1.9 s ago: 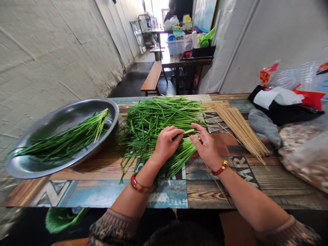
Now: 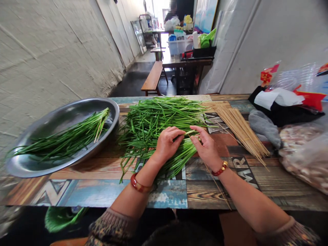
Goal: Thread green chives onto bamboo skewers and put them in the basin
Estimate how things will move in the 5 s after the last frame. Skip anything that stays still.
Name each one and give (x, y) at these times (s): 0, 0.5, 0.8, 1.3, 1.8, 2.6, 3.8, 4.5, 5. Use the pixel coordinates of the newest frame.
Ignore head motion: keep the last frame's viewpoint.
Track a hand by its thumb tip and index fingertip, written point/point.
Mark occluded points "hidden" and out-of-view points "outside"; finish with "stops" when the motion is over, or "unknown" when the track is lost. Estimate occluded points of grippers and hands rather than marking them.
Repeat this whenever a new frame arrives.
bamboo skewer threaded with green chives: (182, 155) (182, 155) (183, 155) (181, 157) (176, 148) (176, 148) (190, 143) (182, 159) (187, 157)
left hand: (183, 136)/(187, 135) (185, 137)/(187, 137) (186, 137)/(187, 138) (189, 143)/(189, 142) (184, 136)/(180, 137) (184, 137)/(183, 139) (168, 127)/(169, 126) (130, 109)/(130, 105) (198, 172)/(195, 137)
right hand: (192, 137)/(191, 128) (192, 136)/(191, 131) (193, 136)/(191, 132) (192, 136)/(192, 135) (189, 141)/(193, 147) (192, 140)/(194, 147) (207, 128)/(206, 130) (193, 138)/(192, 141) (202, 143)/(199, 143)

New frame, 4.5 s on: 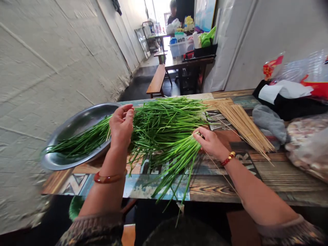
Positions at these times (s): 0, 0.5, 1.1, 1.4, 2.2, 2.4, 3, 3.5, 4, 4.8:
bamboo skewer threaded with green chives: (182, 154) (187, 152) (180, 167) (181, 166) (180, 159) (176, 155) (179, 150) (179, 149) (180, 150) (180, 152)
left hand: (133, 110)/(133, 107) (198, 167)/(195, 134) (179, 150)/(181, 147) (180, 143)/(183, 140) (182, 135)/(181, 136) (180, 132)/(178, 132) (180, 130)/(183, 132) (183, 132)/(184, 135) stops
right hand: (192, 134)/(192, 137) (200, 139)/(198, 139) (196, 154)/(195, 154) (196, 154)/(195, 154) (194, 144)/(191, 144) (186, 136)/(184, 137) stops

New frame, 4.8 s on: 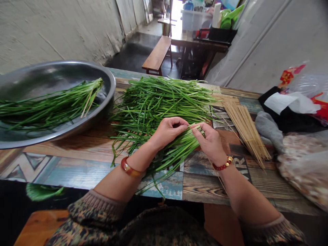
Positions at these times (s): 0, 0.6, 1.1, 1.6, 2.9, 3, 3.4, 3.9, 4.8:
right hand: (193, 129)/(190, 129) (193, 129)/(190, 129) (193, 129)/(190, 129) (193, 130)/(189, 130) (194, 130)/(193, 128) (194, 130)/(193, 128) (195, 130)/(194, 129) (195, 131)/(194, 129) (193, 129)/(193, 121)

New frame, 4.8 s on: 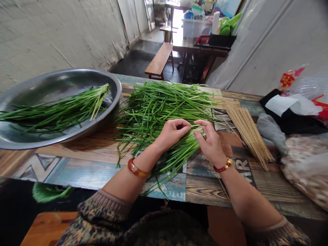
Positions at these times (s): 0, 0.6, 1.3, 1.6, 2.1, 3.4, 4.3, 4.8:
bamboo skewer threaded with green chives: (182, 148) (183, 149) (183, 149) (183, 150) (182, 150) (190, 139) (189, 147) (190, 146)
left hand: (192, 128)/(192, 130) (192, 129)/(192, 131) (192, 130)/(191, 132) (193, 131)/(192, 134) (193, 132)/(192, 136) (204, 125)/(201, 121) (205, 126)/(205, 127) (203, 124)/(201, 128)
right hand: (196, 131)/(195, 123) (196, 132)/(194, 125) (196, 132)/(195, 126) (196, 132)/(195, 129) (196, 133)/(195, 128) (211, 129)/(207, 130) (210, 130)/(206, 136) (209, 131)/(207, 138)

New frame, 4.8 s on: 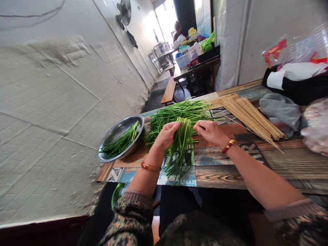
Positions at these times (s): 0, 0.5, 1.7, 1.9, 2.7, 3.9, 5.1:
bamboo skewer threaded with green chives: (183, 140) (183, 141) (182, 142) (182, 141) (184, 142) (186, 150) (190, 147)
left hand: (181, 123)/(186, 126) (182, 125)/(187, 127) (183, 125)/(187, 128) (184, 125)/(188, 128) (189, 133)/(189, 129) (185, 143)/(185, 144) (188, 128)/(189, 126)
right hand: (195, 127)/(197, 133) (194, 128)/(195, 133) (195, 127)/(195, 131) (196, 127)/(195, 131) (195, 128)/(195, 132) (191, 136)/(187, 136) (193, 129)/(190, 128)

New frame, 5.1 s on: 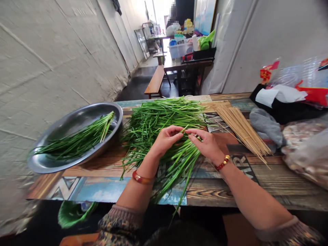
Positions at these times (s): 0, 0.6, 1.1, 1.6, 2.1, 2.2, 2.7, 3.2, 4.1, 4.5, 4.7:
left hand: (185, 135)/(185, 131) (185, 134)/(187, 133) (184, 134)/(184, 135) (185, 134)/(186, 134) (185, 135)/(186, 134) (185, 135)/(186, 135) (186, 136)/(187, 137) (187, 138)/(187, 141) (186, 135)/(186, 138) stops

